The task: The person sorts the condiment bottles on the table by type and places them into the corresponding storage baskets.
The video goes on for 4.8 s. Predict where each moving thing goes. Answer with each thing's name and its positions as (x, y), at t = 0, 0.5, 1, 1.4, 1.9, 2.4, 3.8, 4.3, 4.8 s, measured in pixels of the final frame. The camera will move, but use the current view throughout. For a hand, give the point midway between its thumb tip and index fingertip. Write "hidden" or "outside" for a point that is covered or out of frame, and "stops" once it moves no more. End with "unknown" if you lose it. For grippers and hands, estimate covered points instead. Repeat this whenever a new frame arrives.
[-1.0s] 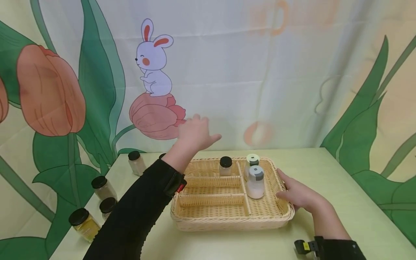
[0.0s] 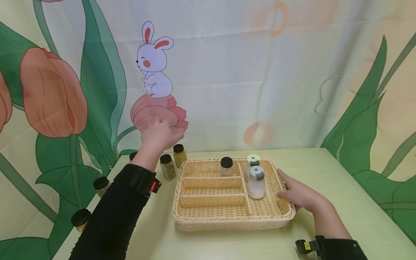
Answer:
black-lidded jar of pale pink powder: (133, 157) (133, 157) (133, 157) (133, 157) (133, 157) (143, 168) (142, 171) (142, 170) (145, 171)
left hand: (178, 128) (163, 132) (153, 140) (147, 149) (148, 157) (144, 160) (143, 160) (143, 163) (146, 161)

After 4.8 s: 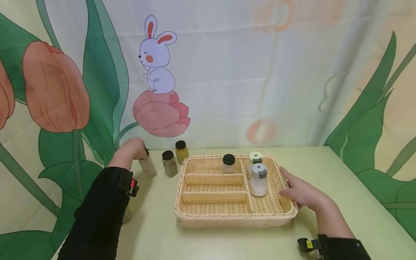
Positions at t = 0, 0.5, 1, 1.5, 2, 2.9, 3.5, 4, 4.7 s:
black-lidded jar of pale pink powder: (147, 164) (147, 160) (143, 153) (138, 152) (140, 152) (145, 148) (145, 144) (155, 141) (170, 141)
left hand: (148, 157) (147, 151) (144, 146) (141, 145) (143, 145) (149, 141) (148, 138) (159, 135) (172, 135)

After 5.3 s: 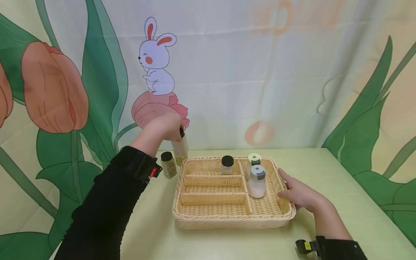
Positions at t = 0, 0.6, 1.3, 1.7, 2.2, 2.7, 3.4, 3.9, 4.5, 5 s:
black-lidded jar of pale pink powder: (180, 144) (189, 146) (199, 148) (203, 151) (206, 156) (209, 161) (210, 166) (212, 168) stops
left hand: (181, 137) (190, 138) (200, 141) (204, 143) (207, 148) (209, 154) (210, 160) (211, 164) (213, 166) (213, 168)

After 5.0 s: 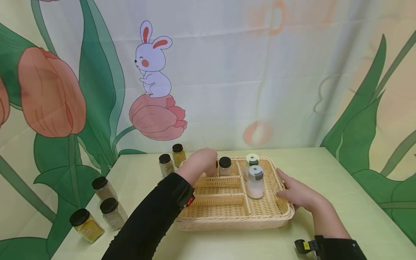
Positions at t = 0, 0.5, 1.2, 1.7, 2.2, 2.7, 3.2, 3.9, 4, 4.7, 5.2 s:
left hand: (211, 169) (218, 162) (209, 147) (199, 142) (191, 140) (183, 140) (174, 140) (167, 140) (166, 140) (166, 143) (166, 148)

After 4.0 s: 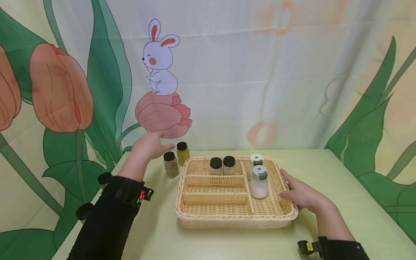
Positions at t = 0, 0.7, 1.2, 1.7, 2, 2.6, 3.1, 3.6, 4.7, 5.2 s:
left hand: (172, 138) (171, 141) (171, 146) (173, 151) (174, 153) (174, 156) (174, 157) (174, 157) (172, 153) (170, 151)

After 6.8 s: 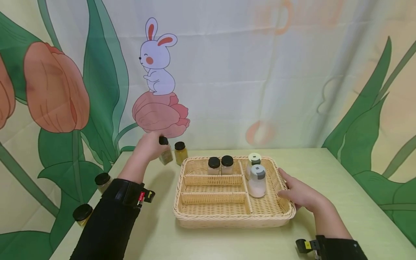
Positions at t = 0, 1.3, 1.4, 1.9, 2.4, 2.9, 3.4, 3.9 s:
black-lidded jar of greenish-brown spice: (165, 151) (169, 149) (169, 149) (173, 151) (178, 153) (181, 154) (185, 155) (189, 159)
left hand: (169, 143) (172, 141) (173, 141) (177, 144) (182, 145) (185, 146) (189, 145) (193, 149)

